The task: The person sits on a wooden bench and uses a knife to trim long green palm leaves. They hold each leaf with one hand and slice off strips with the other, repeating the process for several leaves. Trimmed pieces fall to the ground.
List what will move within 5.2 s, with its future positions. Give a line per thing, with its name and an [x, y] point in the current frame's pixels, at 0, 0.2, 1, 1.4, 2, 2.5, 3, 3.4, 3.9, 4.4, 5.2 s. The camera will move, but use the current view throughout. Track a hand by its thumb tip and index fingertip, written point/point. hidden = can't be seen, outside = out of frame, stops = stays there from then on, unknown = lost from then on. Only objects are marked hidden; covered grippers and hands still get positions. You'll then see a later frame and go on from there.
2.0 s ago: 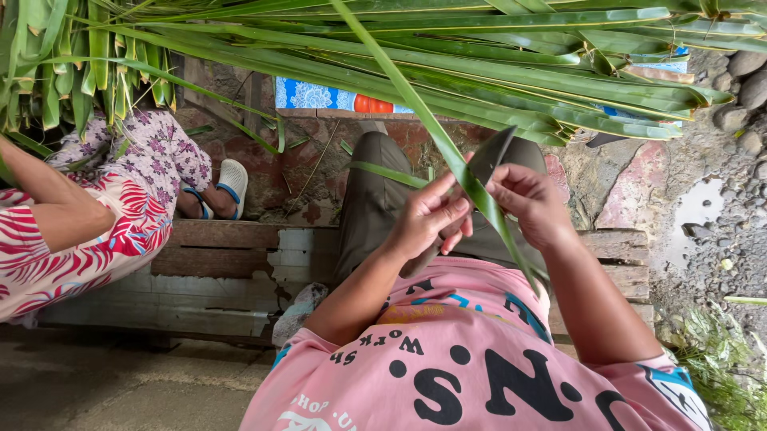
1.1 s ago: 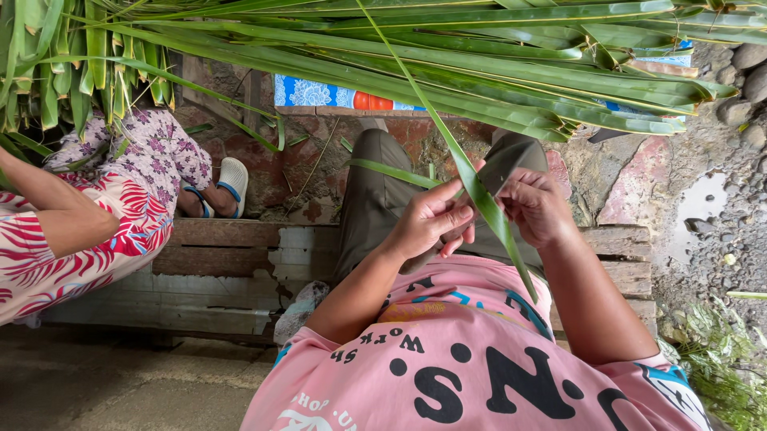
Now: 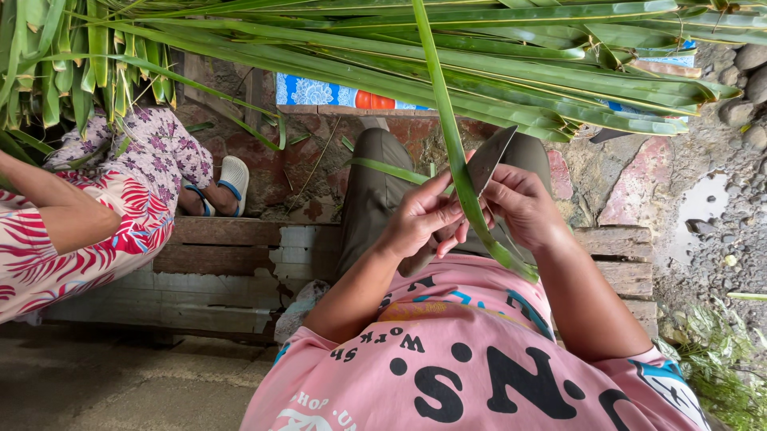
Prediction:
knife: [472, 177] [472, 178] [441, 163] [486, 192] [468, 179] [442, 153] [458, 164] [448, 153] [439, 146] [418, 135] [421, 155]
long green palm leaf: [459, 168] [459, 169] [432, 169] [474, 180] [461, 176] [434, 167] [449, 174] [439, 165] [431, 168] [417, 150] [603, 127]
left hand: [461, 208]/[468, 157] [460, 208]/[467, 156] [434, 199]/[426, 141] [474, 218]/[477, 164] [459, 204]/[459, 150] [433, 185]/[421, 134] [449, 197]/[446, 142] [439, 187]/[432, 134] [431, 179]/[425, 127] [413, 170]/[405, 114] [418, 172]/[411, 132]
right hand: [475, 183]/[475, 192] [482, 185]/[480, 195] [544, 232]/[533, 219] [480, 192]/[483, 179] [475, 182]/[479, 183] [474, 190]/[473, 178] [467, 174]/[467, 177] [483, 188]/[483, 191] [495, 205]/[497, 207] [508, 212]/[510, 214] [617, 146]/[615, 157]

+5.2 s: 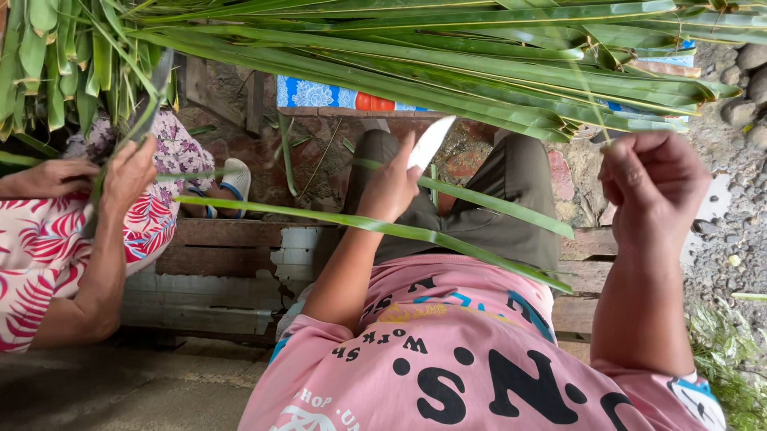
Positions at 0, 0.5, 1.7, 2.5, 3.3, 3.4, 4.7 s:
knife: [421, 156] [556, 172] [488, 204] [485, 187] [471, 170] [469, 167] [439, 140]
long green palm leaf: [602, 126] [456, 58] [626, 52] [415, 107] [450, 112] [450, 114] [458, 166]
left hand: [418, 172]/[411, 132] [507, 200]/[496, 224] [468, 215]/[488, 198] [470, 205]/[482, 157] [456, 191]/[464, 151] [453, 189]/[460, 149] [429, 165]/[424, 129]
right hand: [616, 145]/[614, 156] [462, 82]/[460, 75] [675, 119]/[637, 107] [497, 173]/[496, 184] [491, 203]/[485, 209] [490, 208]/[483, 214] [499, 239]/[496, 249]

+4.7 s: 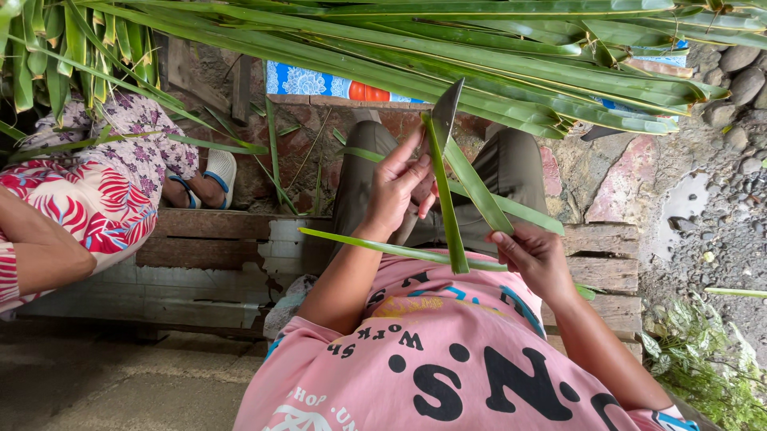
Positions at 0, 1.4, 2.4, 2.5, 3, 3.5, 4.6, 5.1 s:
knife: [437, 134] [442, 156] [479, 190] [477, 189] [477, 185] [449, 154] [453, 153] [472, 161]
long green palm leaf: [455, 162] [484, 165] [449, 111] [446, 111] [446, 108] [440, 133] [453, 161] [467, 179]
left hand: [426, 160]/[423, 123] [433, 169]/[434, 134] [465, 204]/[477, 159] [462, 200]/[477, 158] [461, 199]/[472, 158] [435, 173]/[440, 130] [442, 174]/[440, 136] [461, 180]/[462, 151]
right hand: [494, 236]/[491, 246] [564, 211]/[561, 214] [492, 175]/[486, 179] [488, 174]/[484, 183] [487, 173]/[481, 185] [481, 192]/[474, 203] [485, 198]/[476, 189] [476, 190]/[470, 186]

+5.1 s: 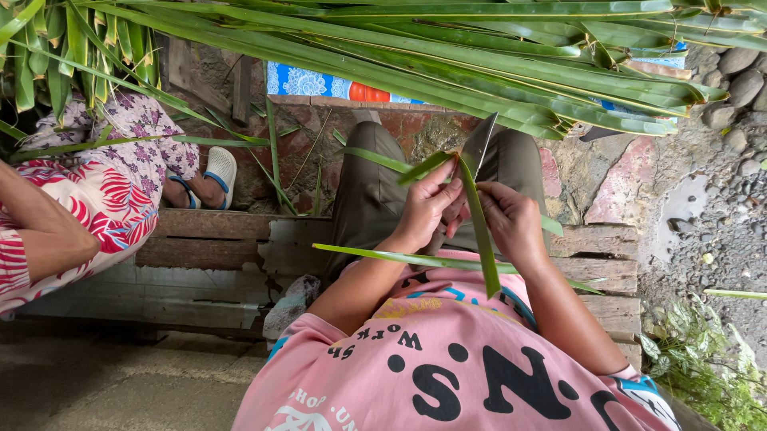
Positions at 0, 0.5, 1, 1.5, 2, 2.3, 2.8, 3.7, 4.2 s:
knife: [472, 162] [460, 166] [440, 172] [420, 141] [409, 158] [373, 167] [322, 160] [230, 171] [273, 153]
long green palm leaf: [467, 180] [474, 190] [472, 193] [489, 155] [449, 222] [471, 177] [342, 176] [233, 206] hidden
narrow green leaf strip: [437, 261] [437, 261] [437, 261] [437, 261] [437, 261] [437, 261] [497, 280] [539, 232] [559, 224]
left hand: [462, 181]/[463, 152] [454, 167]/[454, 153] [435, 187]/[431, 166] [419, 163]/[410, 144] [440, 188]/[421, 169] [393, 203]/[379, 185] [345, 177]/[333, 186] [249, 177]/[236, 185] [293, 151]/[287, 159]
right hand: [476, 191]/[470, 186] [479, 207]/[473, 203] [484, 201]/[475, 195] [445, 222]/[444, 200] [515, 256]/[474, 257] [639, 152]/[610, 171] [405, 286]/[391, 261] [477, 187]/[475, 178] [495, 156]/[488, 148]

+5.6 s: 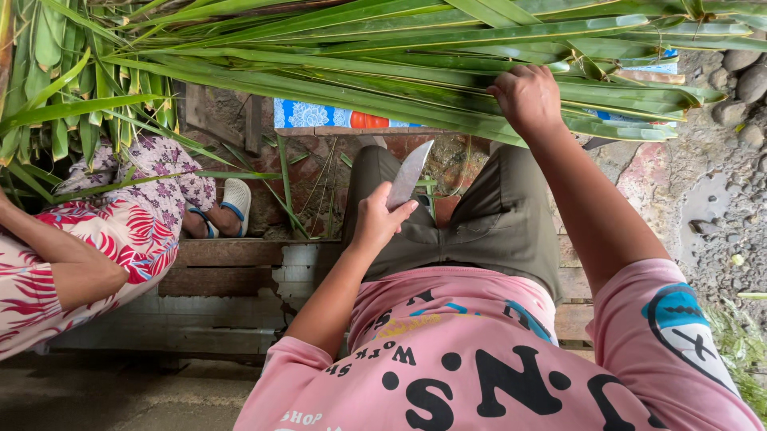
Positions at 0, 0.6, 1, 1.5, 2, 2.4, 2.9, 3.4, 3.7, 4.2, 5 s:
knife: [405, 180] [408, 180] [410, 173] [410, 171] [430, 157] [442, 170] [460, 198] [455, 208] [451, 207] [459, 204] [466, 185]
long green palm leaf: hidden [391, 102] [388, 103] [387, 105] [368, 106] [401, 121] [433, 135] [436, 141] [437, 140] [426, 139] [448, 128]
left hand: [415, 204]/[388, 209] [418, 205]/[404, 208] [424, 197]/[410, 200] [420, 179]/[417, 186] [433, 164]/[422, 141] [443, 183]/[437, 146] [447, 220]/[447, 174] [439, 227]/[451, 179] [436, 224]/[453, 176] [441, 225]/[453, 187] [451, 213]/[453, 169]
right hand: [489, 87]/[499, 87] [477, 129]/[482, 131] [475, 128]/[486, 129] [479, 137]/[483, 137] [485, 157]/[488, 154] [464, 197]/[466, 185] [454, 190]/[456, 199] [462, 206]/[461, 201] [466, 203]/[466, 207] [461, 207]/[465, 215] [467, 190]/[469, 199]

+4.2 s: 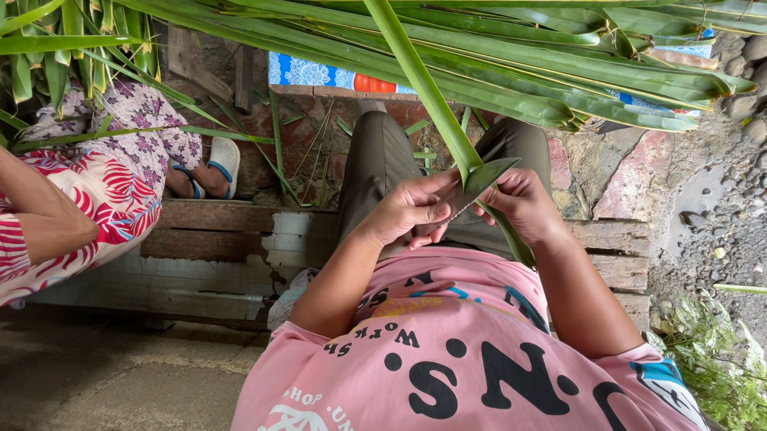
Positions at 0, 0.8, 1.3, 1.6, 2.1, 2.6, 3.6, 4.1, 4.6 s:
knife: [471, 189] [481, 168] [465, 154] [487, 166] [479, 164] [455, 152] [461, 155] [494, 179] [497, 169]
long green palm leaf: [441, 114] [466, 103] [443, 101] [457, 96] [448, 107] [430, 112] [439, 120] [462, 123] [476, 130]
left hand: [450, 210]/[466, 169] [462, 198]/[468, 150] [451, 183]/[451, 136] [473, 198]/[472, 149] [467, 196]/[466, 148] [445, 179]/[439, 137] [454, 185]/[450, 137] [483, 208]/[481, 160] [484, 197]/[488, 153]
right hand: [471, 191]/[474, 199] [479, 173]/[480, 183] [500, 207]/[498, 211] [497, 182]/[491, 180] [488, 187]/[490, 186] [515, 209]/[515, 208] [510, 207]/[511, 213] [507, 196]/[499, 197] [516, 196]/[513, 206]

